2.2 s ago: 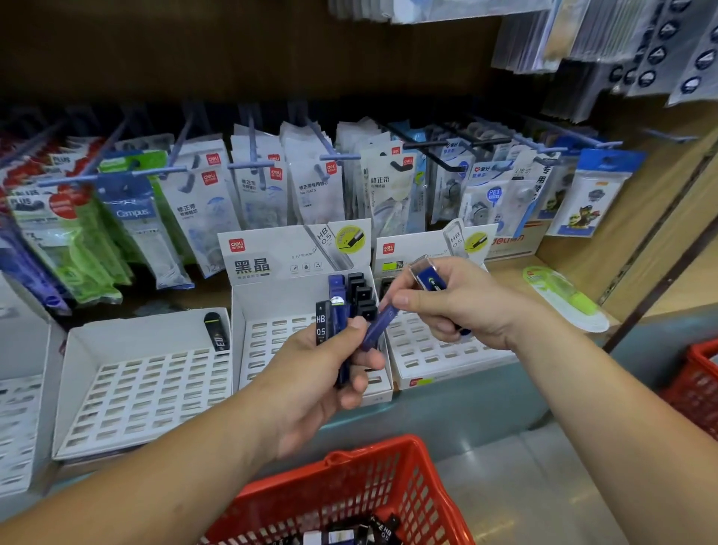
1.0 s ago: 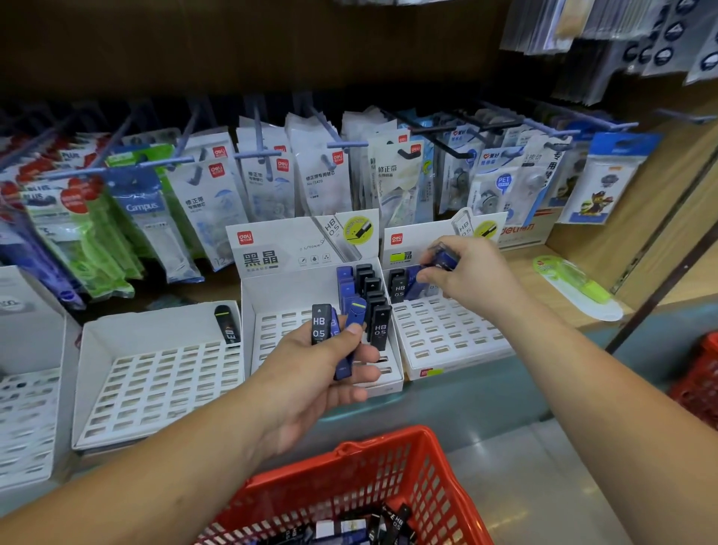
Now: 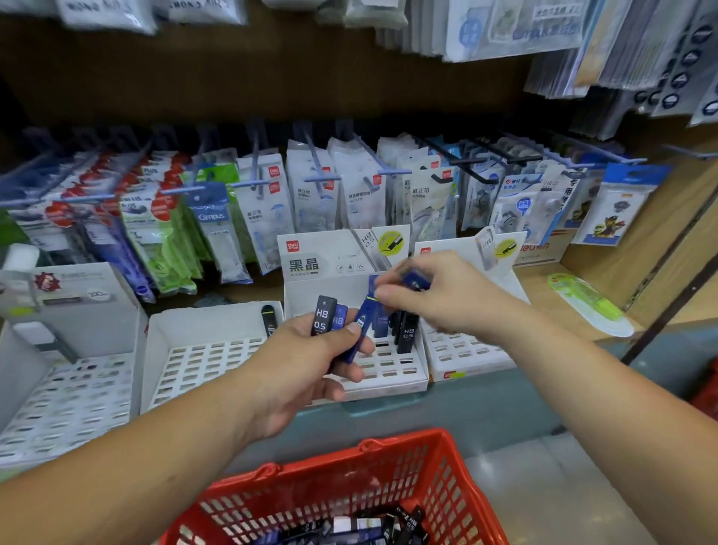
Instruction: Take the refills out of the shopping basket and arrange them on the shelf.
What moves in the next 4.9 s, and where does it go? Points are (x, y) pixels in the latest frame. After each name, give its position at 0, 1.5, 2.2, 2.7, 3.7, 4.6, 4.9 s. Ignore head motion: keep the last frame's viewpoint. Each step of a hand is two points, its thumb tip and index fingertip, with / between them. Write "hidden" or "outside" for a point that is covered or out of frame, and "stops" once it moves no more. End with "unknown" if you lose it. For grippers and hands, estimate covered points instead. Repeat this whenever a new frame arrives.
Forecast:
navy 2B refill case: (360, 327) (171, 353) (168, 329) (163, 326) (185, 315) (168, 341) (169, 347)
blue lead refill case: (339, 318) (108, 319) (115, 349) (100, 351) (150, 356) (112, 362) (122, 371)
black HB refill case: (323, 316) (88, 322) (86, 347) (68, 356) (128, 372) (89, 369) (94, 376)
navy 2B refill case: (416, 281) (180, 312) (191, 299) (186, 304) (222, 298) (187, 322) (182, 334)
left hand: (358, 326)/(366, 324) (122, 337)/(137, 319) (119, 361)/(114, 368) (104, 357)/(98, 373) (154, 376)/(156, 380) (123, 375)/(131, 383) (122, 397)/(144, 389)
right hand: (379, 289)/(380, 289) (136, 344)/(147, 330) (167, 320)/(165, 304) (156, 310)/(151, 302) (193, 302)/(190, 301) (169, 335)/(160, 326) (170, 342)/(155, 332)

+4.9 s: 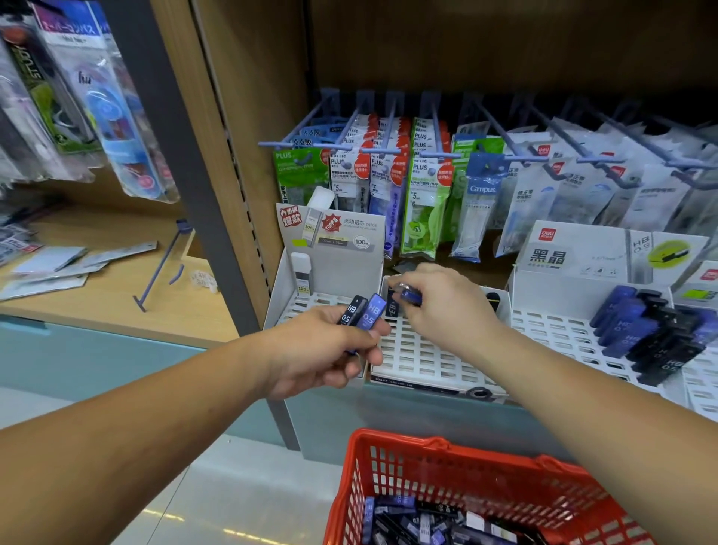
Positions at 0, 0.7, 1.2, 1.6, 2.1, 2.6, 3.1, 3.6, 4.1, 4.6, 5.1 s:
blue lead refill case: (370, 315) (480, 305) (702, 297) outside outside stops
black HB refill case: (352, 312) (425, 309) (596, 344) (683, 332) (676, 336) (696, 329) outside outside (708, 333) stops
navy 2B refill case: (411, 296) (537, 273) outside outside outside outside outside outside outside outside outside
left hand: (375, 338)/(383, 335) (457, 318)/(436, 336) (598, 336)/(594, 357) (678, 324)/(670, 302) (652, 319)/(645, 309) (661, 314)/(660, 301) (694, 331)/(717, 325) (628, 367)/(639, 368) (627, 374)/(636, 370) (649, 362)/(655, 362) outside/(707, 331)
right hand: (401, 300)/(387, 287) (498, 286)/(499, 284) (717, 277)/outside outside outside outside outside outside (701, 332)/(703, 319) outside outside/(710, 269)

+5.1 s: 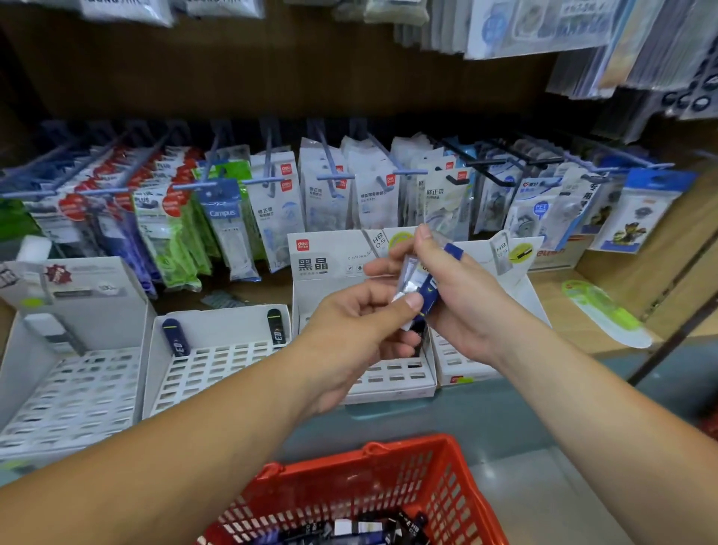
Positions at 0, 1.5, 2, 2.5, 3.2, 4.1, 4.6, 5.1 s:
navy 2B refill case: (430, 289) (386, 324) (348, 356) (272, 340) (125, 400) (187, 333) (175, 344) (176, 343)
clear refill case with white cap: (411, 283) (368, 379) (321, 356) (162, 333) (10, 363) (42, 372) (34, 392) outside
left hand: (414, 302)/(413, 306) (339, 365)/(351, 364) (324, 379)/(314, 364) (201, 350)/(204, 367) (59, 369)/(66, 390) (56, 382)/(71, 389) (39, 410)/(63, 393) outside
right hand: (418, 229)/(395, 257) (354, 306)/(346, 338) (327, 277)/(305, 326) (245, 315)/(257, 340) (93, 414)/(93, 389) (180, 342)/(181, 329) (174, 351)/(174, 331) (18, 417)/outside

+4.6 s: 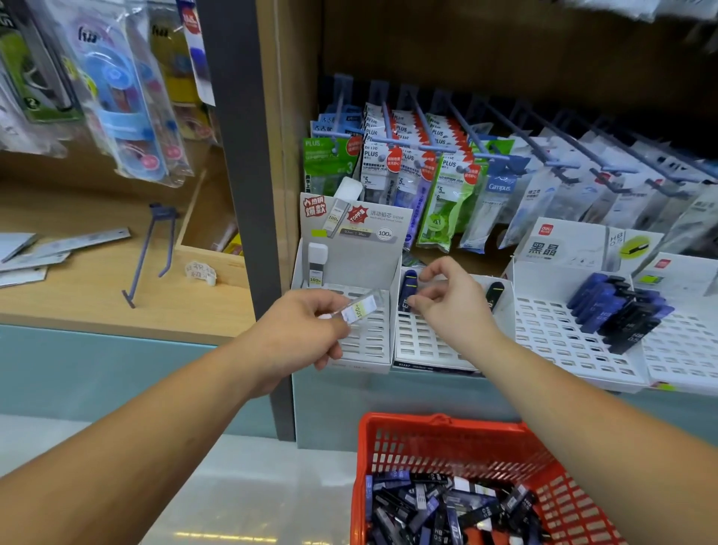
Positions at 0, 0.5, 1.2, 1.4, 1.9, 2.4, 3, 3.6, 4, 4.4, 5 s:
clear refill case with white cap: (359, 309) (346, 314) (317, 269) stops
bunch of blue refill cases: hidden hidden hidden hidden hidden hidden hidden hidden hidden (515, 515) outside
left hand: (345, 324)/(360, 315) (337, 324)/(323, 297) (293, 343)/(303, 334) (292, 345)/(304, 334) (301, 341)/(303, 335) (410, 414)/(410, 414) outside/(435, 485) outside/(421, 476) outside/(428, 485) outside/(437, 496) outside/(428, 536)
right hand: (411, 300)/(423, 283) (346, 326)/(347, 313) (320, 272)/(319, 261) (323, 272)/(318, 258) (313, 280)/(324, 282) (440, 488)/(461, 489) outside/(526, 502) outside/(532, 509) (501, 540)/(525, 523) outside/(503, 518) outside/(500, 535)

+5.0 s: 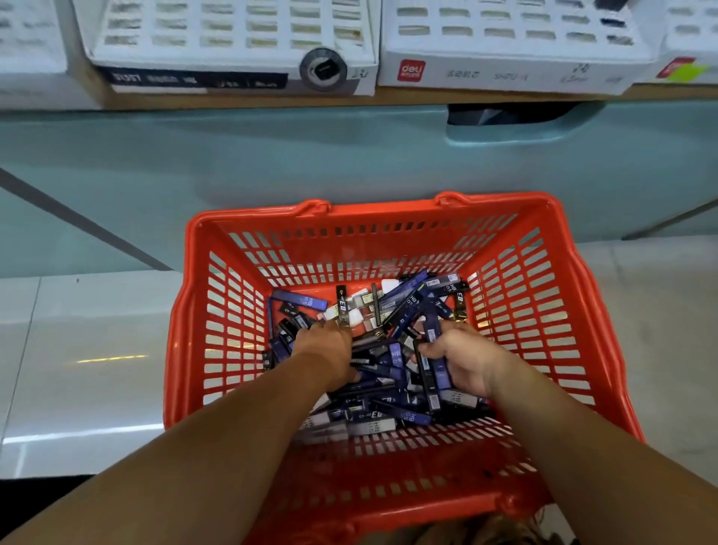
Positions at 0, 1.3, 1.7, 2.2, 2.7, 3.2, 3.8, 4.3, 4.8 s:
bunch of lead refill cases: (342, 326) (363, 280) outside outside outside outside outside outside outside
black HB refill case: hidden (488, 336) (652, 111) outside outside outside outside outside outside
blue lead refill case: hidden (448, 198) hidden outside outside outside outside outside outside
bunch of blue refill cases: (435, 348) (473, 219) (540, 153) (666, 30) outside outside outside outside outside
left hand: (360, 372)/(341, 337) (400, 346)/(373, 333) (458, 92)/(350, 99) outside outside outside outside outside outside
right hand: (418, 356)/(417, 325) (385, 237)/(405, 255) outside outside outside outside outside outside outside

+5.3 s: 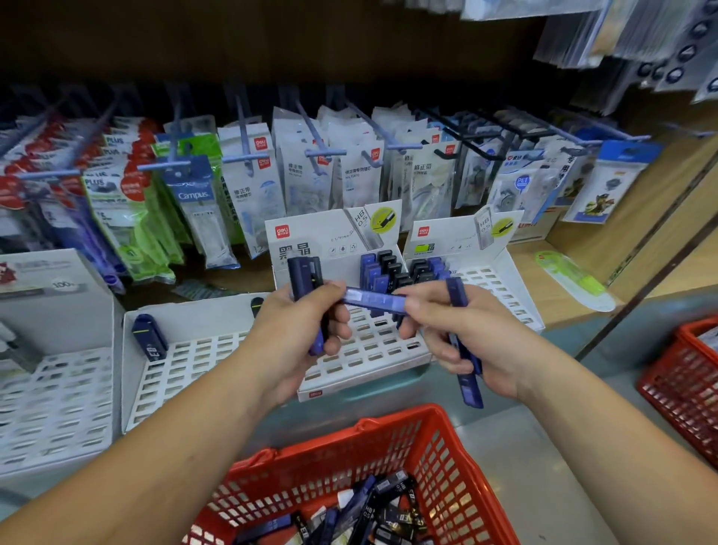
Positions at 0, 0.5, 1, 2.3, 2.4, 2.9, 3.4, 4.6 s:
bunch of lead refill cases: (306, 281) (339, 316) (329, 323) (330, 265) (351, 261) (383, 275) (356, 288) (347, 300)
blue lead refill case: (375, 300) (400, 290) (381, 302) hidden hidden hidden (378, 291) (378, 291)
black HB refill case: hidden hidden hidden (387, 295) (407, 288) (450, 280) (439, 287) (429, 289)
bunch of blue refill cases: (464, 343) (469, 311) (420, 280) (467, 330) (479, 328) (513, 319) (472, 278) (488, 295)
left hand: (343, 286)/(345, 290) (362, 325)/(359, 338) (343, 334)/(339, 343) (369, 265)/(371, 291) (387, 262)/(389, 284) (415, 282)/(412, 295) (387, 305)/(382, 314) (386, 311)/(363, 326)
right hand: (408, 301)/(397, 303) (423, 277)/(421, 272) (389, 290)/(383, 275) (404, 305)/(407, 312) (423, 296)/(419, 300) (467, 281)/(473, 274) (447, 284)/(445, 279) (476, 233)/(453, 262)

